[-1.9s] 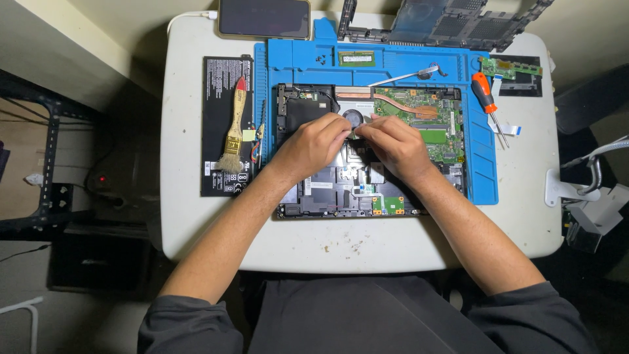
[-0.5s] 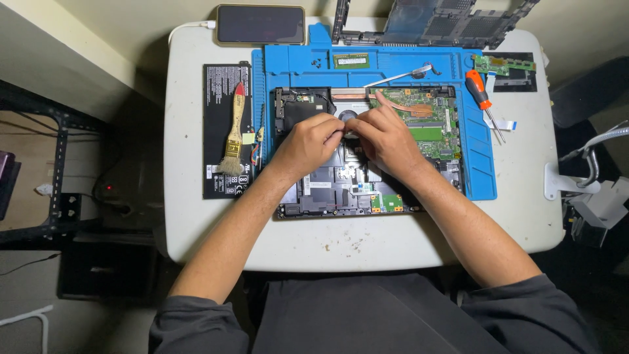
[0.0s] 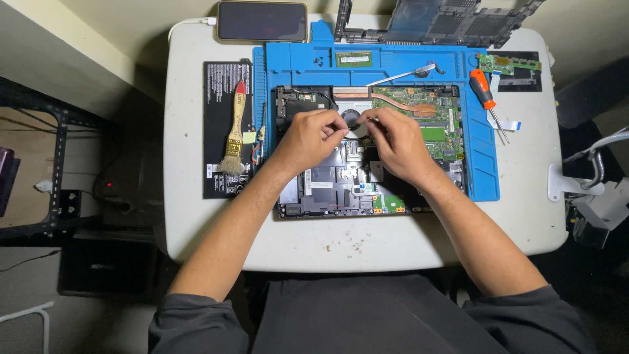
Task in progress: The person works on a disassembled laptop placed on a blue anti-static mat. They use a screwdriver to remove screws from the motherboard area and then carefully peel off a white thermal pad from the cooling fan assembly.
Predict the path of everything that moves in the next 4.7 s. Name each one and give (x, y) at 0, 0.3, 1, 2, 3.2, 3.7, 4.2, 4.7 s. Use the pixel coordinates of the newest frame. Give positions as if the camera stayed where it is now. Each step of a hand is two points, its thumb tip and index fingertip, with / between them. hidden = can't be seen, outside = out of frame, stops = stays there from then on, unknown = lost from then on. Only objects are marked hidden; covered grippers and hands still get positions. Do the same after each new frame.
left hand: (342, 131)/(344, 131) (342, 130)/(348, 128) (343, 125)/(349, 123) (344, 119)/(350, 121) (353, 130)/(356, 128) stops
right hand: (366, 120)/(358, 120) (352, 131)/(364, 121) (355, 122)/(361, 110) (361, 124)/(357, 118) stops

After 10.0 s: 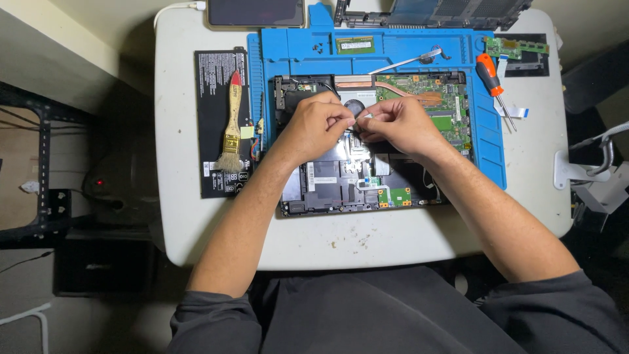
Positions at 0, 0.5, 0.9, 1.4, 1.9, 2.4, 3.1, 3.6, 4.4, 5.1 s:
left hand: (347, 120)/(354, 119) (336, 135)/(340, 137) (345, 134)/(343, 135) (345, 130)/(343, 133) (354, 123)/(350, 125) (358, 120)/(353, 124) (357, 121)/(363, 113) (349, 128)/(352, 128) stops

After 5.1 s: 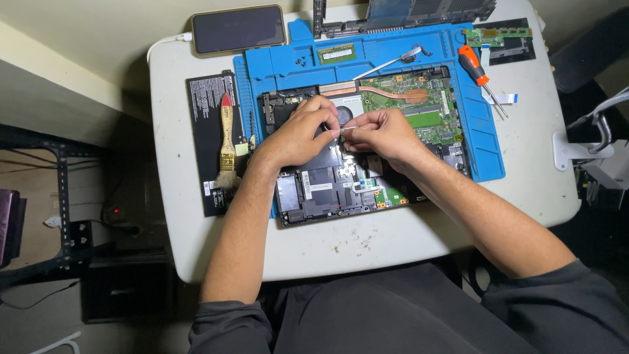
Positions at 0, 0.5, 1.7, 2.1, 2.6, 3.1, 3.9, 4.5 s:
small white-labelled wireless card: (347, 131) (344, 137) hidden (345, 136) (344, 135) (341, 138) stops

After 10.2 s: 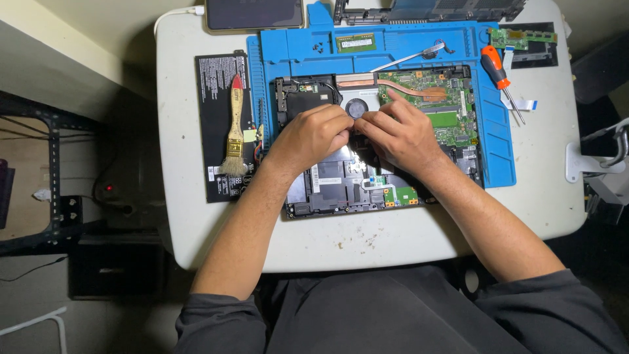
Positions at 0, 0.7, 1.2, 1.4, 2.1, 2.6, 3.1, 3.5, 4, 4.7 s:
left hand: (350, 125)/(346, 132) (350, 125)/(347, 132) (348, 128)/(346, 133) (347, 129)/(347, 133) (335, 125)/(342, 117) (333, 139)/(331, 134) (342, 136)/(330, 134) (332, 136)/(323, 138) (332, 134)/(341, 132) (347, 155)/(353, 147)
right hand: (359, 125)/(359, 122) (358, 126)/(359, 123) (357, 127)/(357, 124) (359, 126)/(356, 123) (357, 158)/(365, 132) (362, 149)/(376, 129) (364, 147)/(362, 128) (353, 158)/(345, 140) (350, 156)/(353, 136) (350, 154)/(364, 127)

